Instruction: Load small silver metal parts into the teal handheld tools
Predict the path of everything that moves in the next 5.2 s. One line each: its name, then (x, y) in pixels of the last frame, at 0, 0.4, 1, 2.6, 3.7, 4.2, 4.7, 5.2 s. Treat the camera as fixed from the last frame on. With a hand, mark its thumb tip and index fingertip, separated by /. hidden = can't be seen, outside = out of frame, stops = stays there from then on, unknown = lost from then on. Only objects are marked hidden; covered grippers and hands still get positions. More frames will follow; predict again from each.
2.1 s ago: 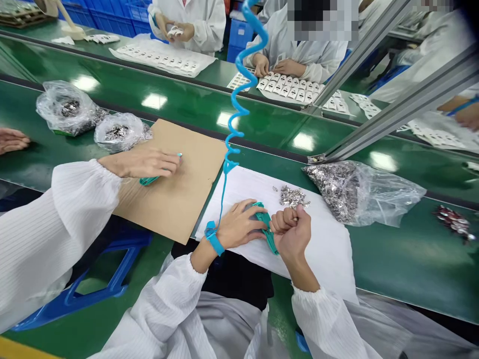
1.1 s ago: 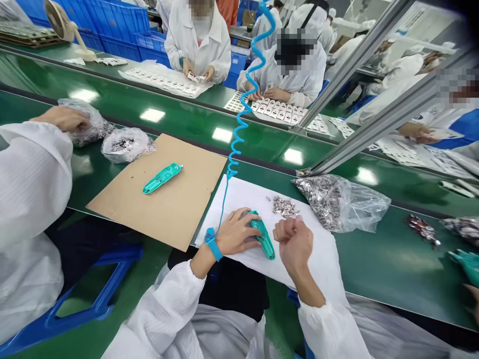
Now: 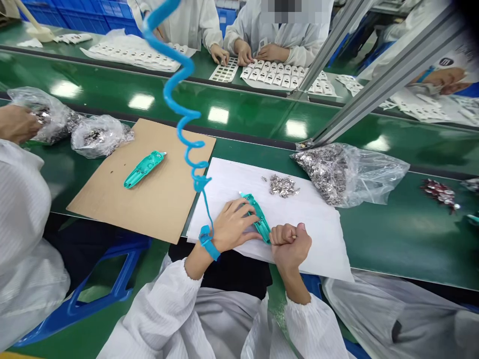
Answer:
teal plastic tool housing: (257, 216) (258, 215) (256, 212) (378, 228) stops
teal plastic tool housing: (144, 170) (144, 170) (144, 170) (143, 171) (243, 206) stops
left hand: (262, 238)/(259, 221) (263, 239)/(260, 220) (260, 235)/(258, 221) (141, 178)/(133, 167) (249, 236)/(245, 199) (245, 238)/(246, 205) (252, 239)/(249, 209) (255, 238)/(248, 209)
right hand: (300, 219)/(291, 244) (302, 221)/(294, 246) (283, 222)/(275, 243) (329, 222)/(323, 214) (298, 208)/(288, 208) (306, 220)/(294, 216) (268, 225)/(262, 228) (256, 228)/(251, 232)

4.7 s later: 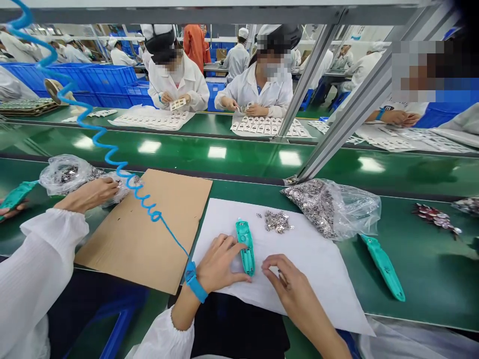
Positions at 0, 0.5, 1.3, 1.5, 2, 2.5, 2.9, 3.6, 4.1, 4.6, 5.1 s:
left hand: (254, 285)/(248, 250) (257, 283)/(248, 250) (255, 281)/(247, 249) (253, 281)/(247, 250) (255, 283)/(247, 249) (256, 286)/(248, 249) (257, 287)/(248, 250) (258, 286)/(247, 252) (249, 285)/(249, 249) (257, 266)/(251, 260) (252, 264)/(251, 262)
right hand: (267, 267)/(263, 271) (256, 271)/(253, 276) (255, 270)/(253, 276) (254, 270)/(254, 276) (256, 272)/(253, 280) (274, 224)/(267, 225) (266, 218)/(258, 224) (249, 220)/(248, 227) (272, 224)/(265, 231) (289, 229)/(283, 226) (273, 225)/(264, 221)

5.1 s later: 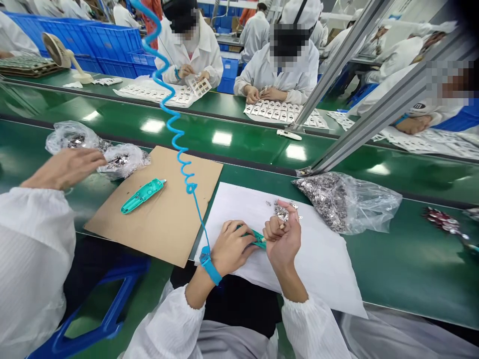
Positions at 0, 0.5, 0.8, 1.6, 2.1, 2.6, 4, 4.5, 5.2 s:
teal plastic tool housing: (254, 237) (252, 236) (251, 237) (253, 240) (254, 240) (258, 242) (259, 244) (259, 242) (361, 252)
left hand: (260, 247)/(258, 245) (259, 248)/(258, 245) (258, 249)/(257, 246) (259, 248)/(257, 247) (258, 248)/(256, 248) (262, 254)/(257, 249) (262, 254)/(257, 249) (260, 252)/(258, 248) (193, 213)/(195, 206)
right hand: (291, 211)/(279, 207) (285, 211)/(275, 209) (272, 211)/(264, 212) (264, 210)/(259, 212) (266, 212)/(261, 216) (302, 219)/(293, 220) (301, 230)/(290, 234) (330, 236)/(313, 235) unknown

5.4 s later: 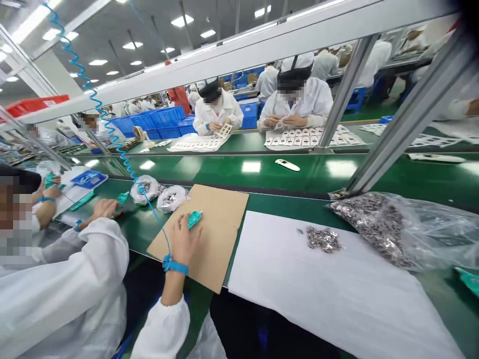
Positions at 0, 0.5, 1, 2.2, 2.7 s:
teal plastic tool housing: (190, 222) (202, 226) (291, 262) (293, 268) (294, 268)
left hand: (200, 227)/(191, 214) (211, 233)/(202, 224) (305, 276)/(295, 248) (302, 308)/(298, 258) (303, 309)/(298, 258)

